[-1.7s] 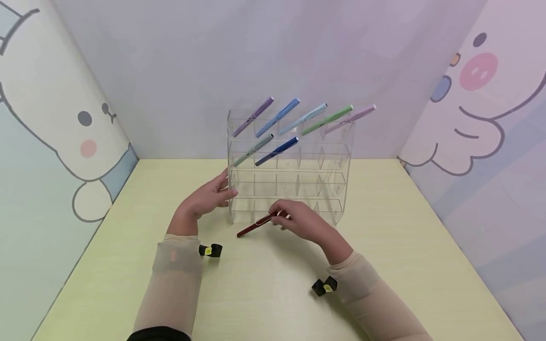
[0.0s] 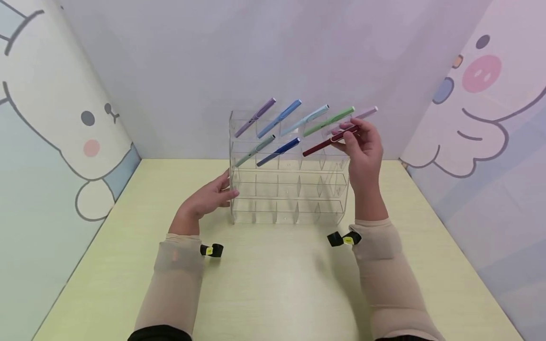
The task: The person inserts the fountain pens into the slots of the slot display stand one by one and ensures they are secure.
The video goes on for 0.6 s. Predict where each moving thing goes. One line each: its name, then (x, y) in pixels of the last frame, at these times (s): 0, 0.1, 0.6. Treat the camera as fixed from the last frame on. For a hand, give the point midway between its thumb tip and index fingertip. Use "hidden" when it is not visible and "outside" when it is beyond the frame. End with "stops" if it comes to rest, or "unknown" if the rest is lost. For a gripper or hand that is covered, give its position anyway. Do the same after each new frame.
dark red fountain pen: (329, 141) (327, 140) (316, 144)
right hand: (351, 125) (349, 122) (337, 125)

